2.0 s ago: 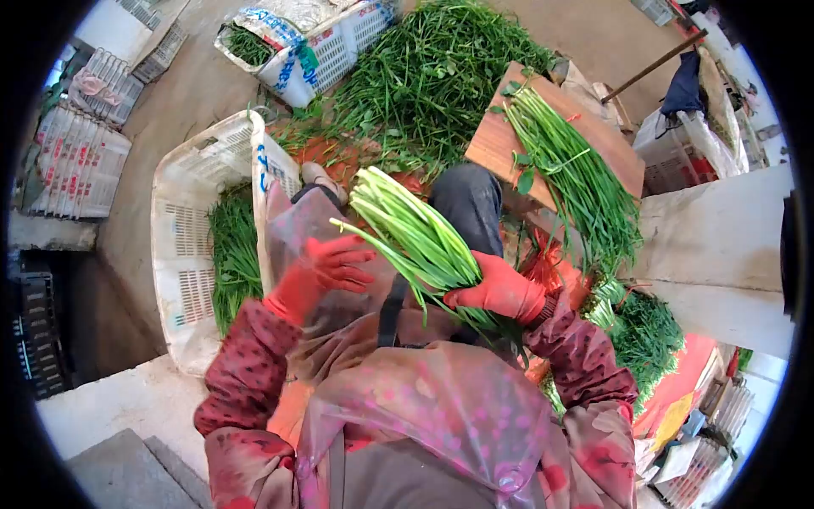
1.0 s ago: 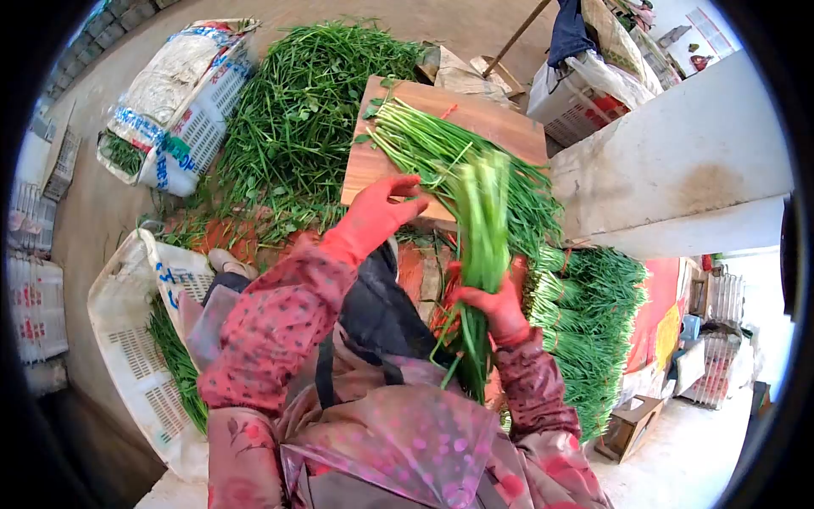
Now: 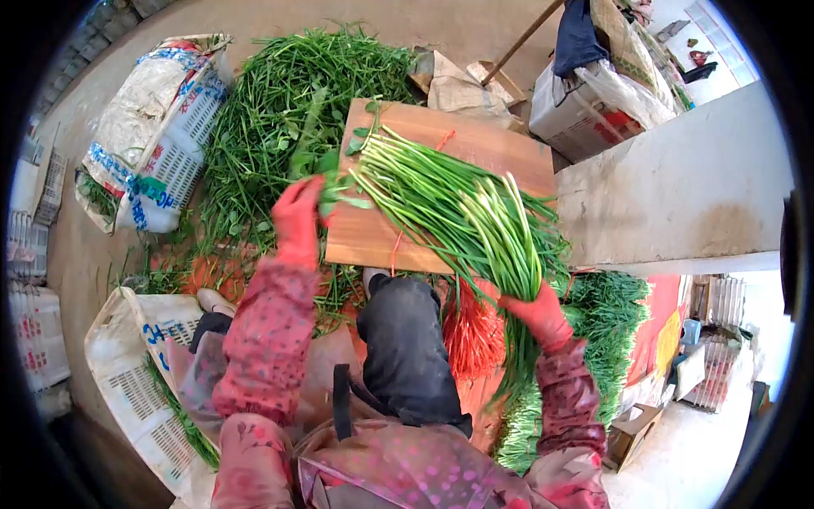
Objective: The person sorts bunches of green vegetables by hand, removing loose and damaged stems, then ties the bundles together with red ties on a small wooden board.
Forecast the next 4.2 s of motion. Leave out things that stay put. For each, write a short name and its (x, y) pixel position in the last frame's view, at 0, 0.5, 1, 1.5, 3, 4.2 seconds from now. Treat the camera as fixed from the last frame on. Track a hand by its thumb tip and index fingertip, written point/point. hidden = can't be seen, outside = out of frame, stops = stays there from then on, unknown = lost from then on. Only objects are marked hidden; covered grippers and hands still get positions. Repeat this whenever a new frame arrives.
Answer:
bunch of green stalks: (515, 265) (433, 175) (443, 177) (430, 171) hidden hidden
white plastic basket: (142, 388) (142, 388) (142, 388) (142, 388) (176, 428) (184, 413)
left hand: (317, 179)/(323, 180) (312, 296)/(312, 287) (403, 233)/(409, 239) (442, 200)/(450, 216) (204, 475)/(197, 469) (212, 431)/(210, 423)
right hand: (501, 297)/(507, 272) (445, 196)/(453, 179) (429, 196)/(449, 158) (438, 187)/(441, 155) (158, 395)/(145, 388) (140, 356)/(135, 356)

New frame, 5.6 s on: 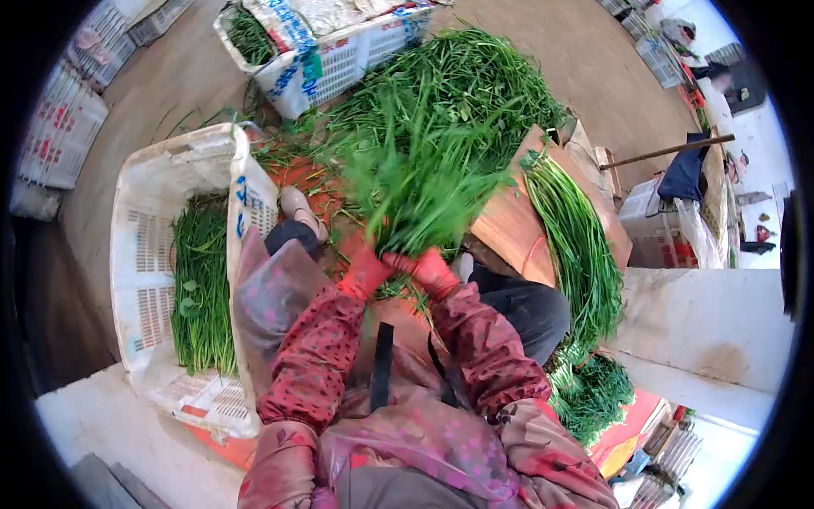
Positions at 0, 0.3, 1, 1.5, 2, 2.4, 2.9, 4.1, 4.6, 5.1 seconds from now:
bunch of green stalks: (413, 204) (408, 220) (417, 209) (335, 289) (322, 378) (323, 385) (339, 394) (342, 399) (351, 388) (307, 358)
left hand: (412, 264)/(397, 227) (407, 269)/(402, 244) (380, 271)/(430, 293) (350, 364)/(349, 357) (318, 455)/(315, 433) (315, 451)/(311, 430) (294, 456)/(294, 419) (296, 434)/(301, 411) (306, 432)/(299, 404) (274, 422)/(277, 412)
right hand: (393, 250)/(391, 229) (394, 269)/(388, 245) (389, 255)/(389, 241) (397, 340)/(388, 310) (380, 265)/(365, 264) (372, 269)/(376, 242) (408, 266)/(415, 258) (354, 366)/(355, 358) (424, 291)/(428, 287) (393, 261)/(378, 278)

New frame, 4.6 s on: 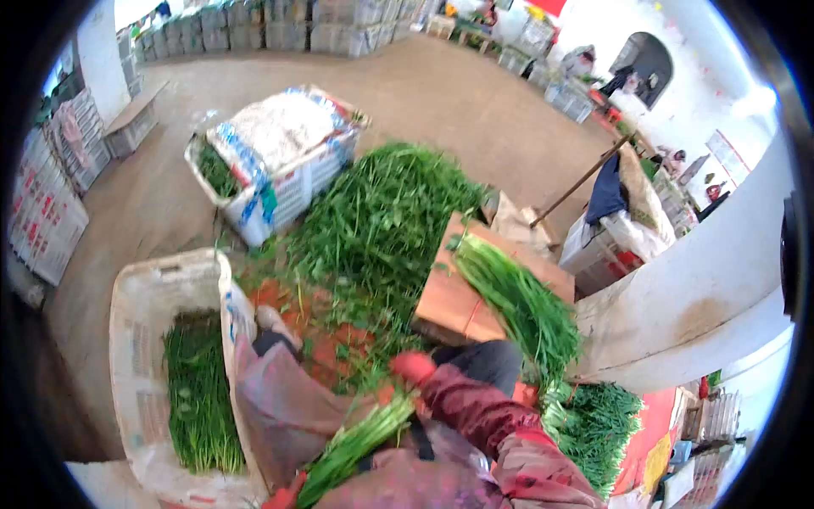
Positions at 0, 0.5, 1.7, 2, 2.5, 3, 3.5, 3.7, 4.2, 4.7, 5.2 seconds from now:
bunch of green stalks: (343, 454) (300, 430) (295, 445) (296, 447) (299, 440) (300, 441) (300, 443) (296, 442) (304, 364) (347, 424) (358, 430)
left hand: (311, 497)/(300, 474) (279, 483)/(281, 478) (283, 501)/(278, 494) (285, 500)/(279, 493) (281, 494)/(276, 490) (285, 489)/(280, 486) (282, 495)/(277, 488) (278, 498)/(274, 491) (275, 403)/(277, 370) outside/(311, 473) (358, 408)/(368, 410)
right hand: (391, 370)/(394, 368) (355, 344)/(347, 360) (372, 372)/(367, 376) (346, 402)/(331, 391) (315, 361)/(318, 370) (318, 364)/(322, 357) (349, 371)/(344, 367) (370, 355)/(364, 359) (370, 420)/(360, 427) (359, 354)/(333, 357) (357, 348)/(326, 359)

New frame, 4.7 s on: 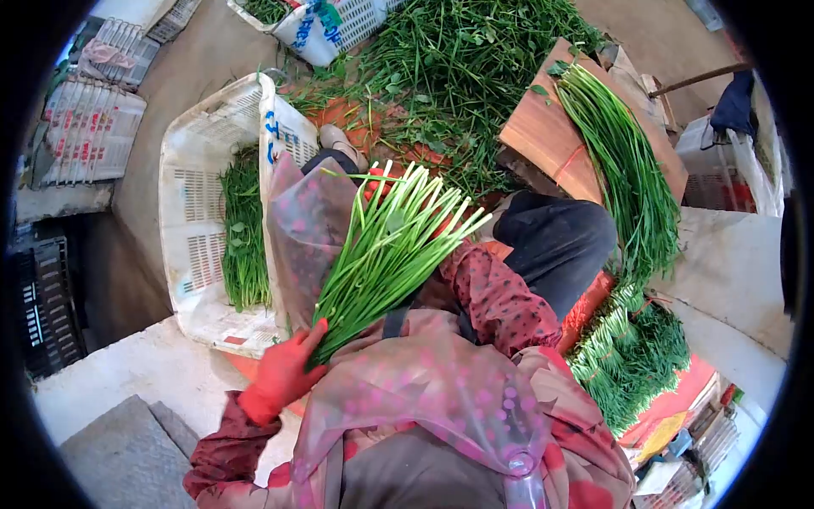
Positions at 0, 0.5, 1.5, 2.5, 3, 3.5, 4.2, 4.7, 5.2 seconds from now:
bunch of green stalks: (379, 265) (387, 275) (377, 272) (381, 265) (372, 257) (378, 256) (365, 250) (348, 271) (364, 283)
left hand: (322, 369)/(322, 321) (389, 247)/(408, 250) (369, 275)/(393, 254) (368, 268)/(387, 253) (354, 253)/(379, 248) (369, 276)/(387, 259) (354, 264)/(370, 248) (352, 205)/(368, 218) (370, 220)/(357, 200)
right hand: (413, 176)/(380, 177) (404, 166)/(365, 179) (401, 206)/(405, 201) (407, 219)/(407, 214) (450, 102)/(442, 82) (397, 169)/(393, 145) (412, 183)/(405, 174) (370, 180)/(368, 169) (371, 179)/(373, 182)

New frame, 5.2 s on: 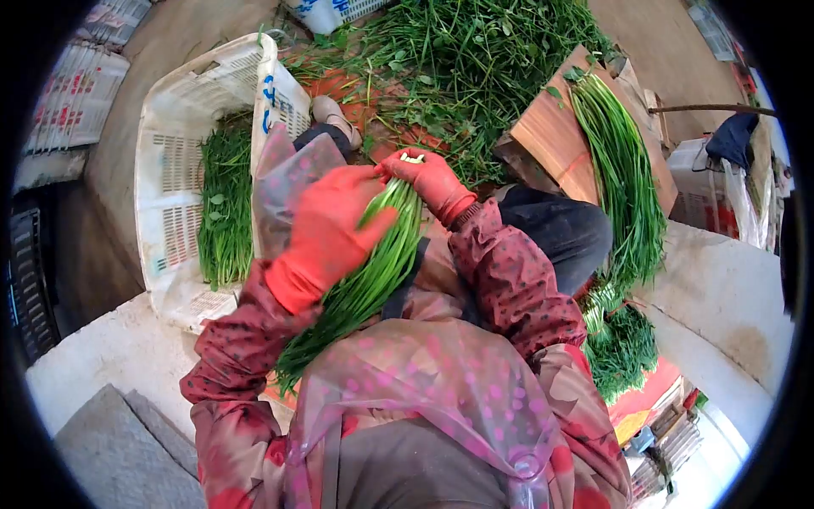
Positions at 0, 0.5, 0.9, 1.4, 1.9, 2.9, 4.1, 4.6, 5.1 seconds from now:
bunch of green stalks: (369, 274) (343, 259) (383, 175) (466, 63) (391, 199) (232, 199) outside hidden (732, 318)
left hand: (391, 210)/(376, 187) (418, 239)/(403, 226) (383, 303)/(376, 296) (421, 131)/(418, 63) (277, 209)/(325, 31) (119, 200)/(125, 183) unknown
right hand: (386, 163)/(386, 166) (376, 160)/(377, 163) (477, 4)/(471, 11) outside (309, 129)/(327, 90) (450, 207)/(460, 180) (420, 122)/(586, 4) unknown

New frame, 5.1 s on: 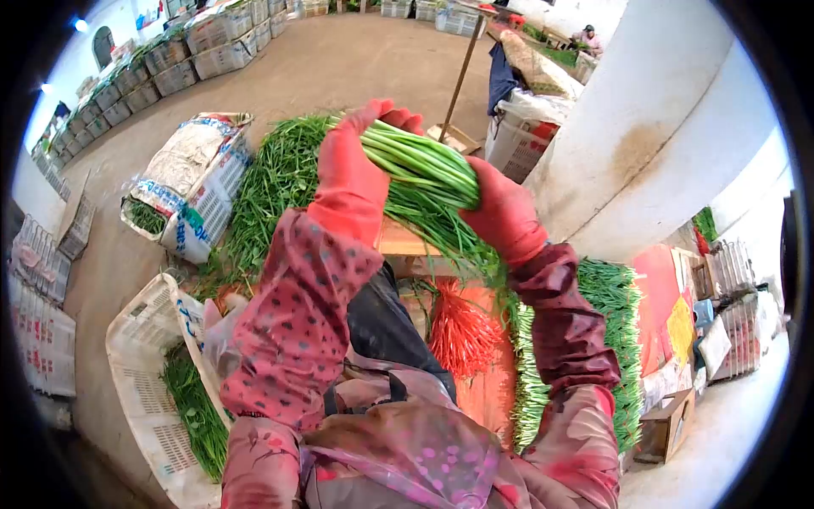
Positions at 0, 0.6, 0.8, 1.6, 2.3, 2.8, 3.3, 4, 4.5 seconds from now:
bunch of green stalks: (439, 173) (420, 133) (406, 140) (397, 196) (389, 199) hidden hidden hidden hidden
left hand: (366, 101)/(388, 104) (365, 222)/(374, 200) (375, 211)/(389, 194) (378, 207)/(392, 177) (378, 210)/(388, 181) (282, 265)/(274, 243) (229, 298)/(212, 281) (380, 246)/(378, 259) (374, 147)/(374, 152)
right hand: (462, 202)/(462, 160) (434, 143)/(435, 130) (419, 148)/(420, 136) (403, 204)/(395, 188) (392, 190)/(394, 180) (403, 176)/(409, 169) (337, 225)/(331, 218) (385, 242)/(374, 233) (389, 215)/(386, 210)

